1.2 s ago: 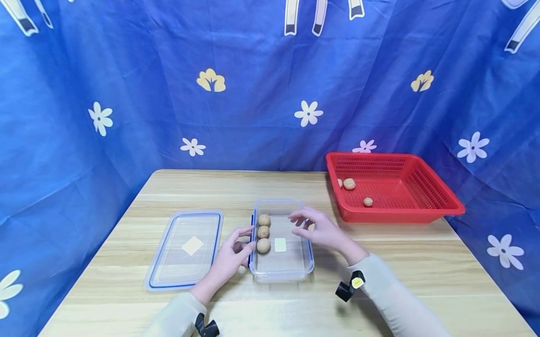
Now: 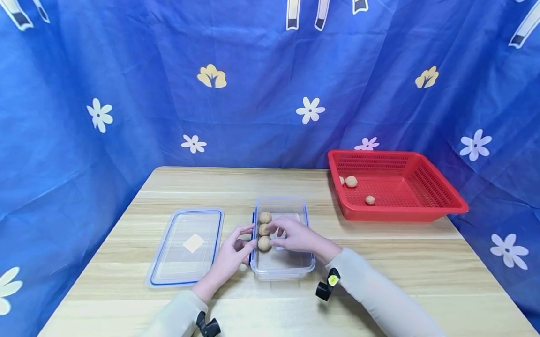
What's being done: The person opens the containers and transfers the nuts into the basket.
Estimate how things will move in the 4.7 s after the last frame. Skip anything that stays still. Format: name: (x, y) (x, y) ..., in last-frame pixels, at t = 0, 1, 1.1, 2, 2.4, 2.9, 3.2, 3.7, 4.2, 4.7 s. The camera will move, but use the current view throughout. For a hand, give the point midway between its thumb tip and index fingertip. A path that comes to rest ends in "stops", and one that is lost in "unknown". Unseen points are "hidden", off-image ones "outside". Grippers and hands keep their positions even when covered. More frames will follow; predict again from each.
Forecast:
walnut: (264, 243) (264, 247) (264, 247) (269, 239) (274, 233) (282, 224) (293, 218) (310, 208) (331, 198) (354, 195)
right hand: (253, 238) (247, 250) (247, 251) (252, 242) (257, 236) (266, 226) (275, 220) (292, 210) (314, 200) (337, 193)

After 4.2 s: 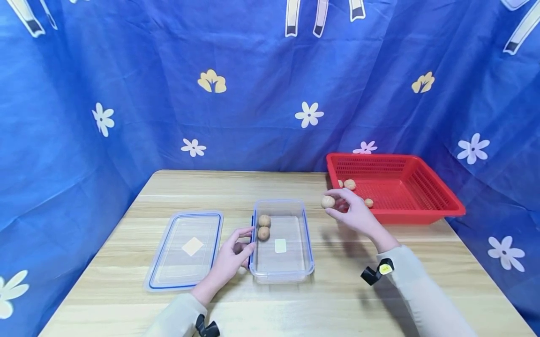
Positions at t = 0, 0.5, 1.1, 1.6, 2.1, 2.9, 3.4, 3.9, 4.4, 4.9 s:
walnut: (328, 201) (351, 198) (363, 195) (348, 193) stops
right hand: (313, 202) (335, 195) (346, 193) (348, 195) (347, 195) (331, 195) (316, 203) (300, 210) (285, 213) (270, 219)

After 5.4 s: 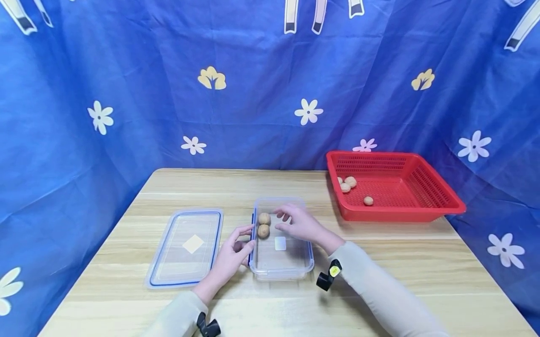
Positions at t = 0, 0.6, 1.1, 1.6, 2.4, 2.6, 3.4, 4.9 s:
walnut: (263, 231) (263, 231) (263, 231) (264, 234) (266, 234) (267, 232) (272, 224) (310, 197)
right hand: (260, 221) (252, 226) (250, 233) (247, 237) (249, 238) (250, 234) (255, 227) (295, 198)

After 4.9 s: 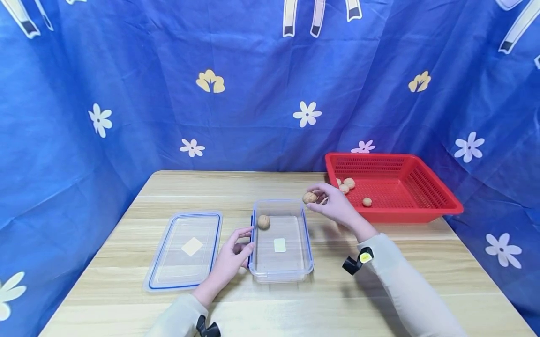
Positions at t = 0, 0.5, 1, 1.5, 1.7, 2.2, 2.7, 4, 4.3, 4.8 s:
walnut: (310, 198) (328, 192) (348, 187) (358, 189) (359, 190) (345, 194) stops
right hand: (294, 199) (313, 192) (333, 187) (344, 187) (345, 189) (346, 192) (345, 190) (317, 192) (307, 196) (294, 199)

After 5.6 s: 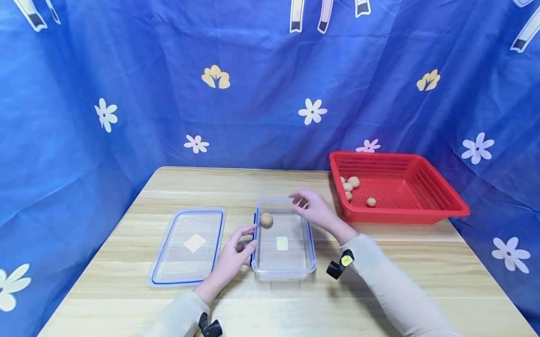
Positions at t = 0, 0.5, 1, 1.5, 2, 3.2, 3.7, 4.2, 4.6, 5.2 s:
walnut: (267, 220) (267, 220) (267, 220) (267, 220) (267, 220) (274, 216) (280, 212) (287, 210) (294, 206) (311, 198)
right hand: (275, 203) (263, 205) (257, 210) (253, 214) (250, 220) (255, 219) (263, 215) (269, 212) (276, 207) (293, 199)

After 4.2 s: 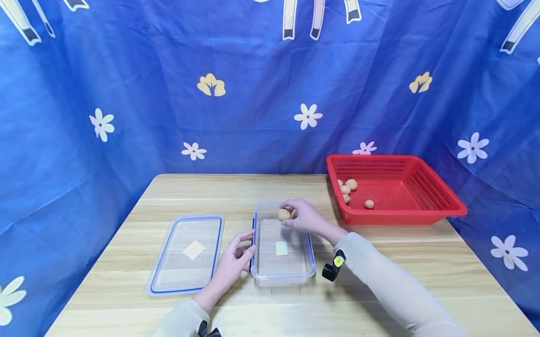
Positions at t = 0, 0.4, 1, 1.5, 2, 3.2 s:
walnut: (284, 214) (291, 210) (308, 201) (328, 193) (349, 190) hidden
right hand: (267, 216) (274, 211) (290, 203) (311, 193) (333, 190) (349, 196)

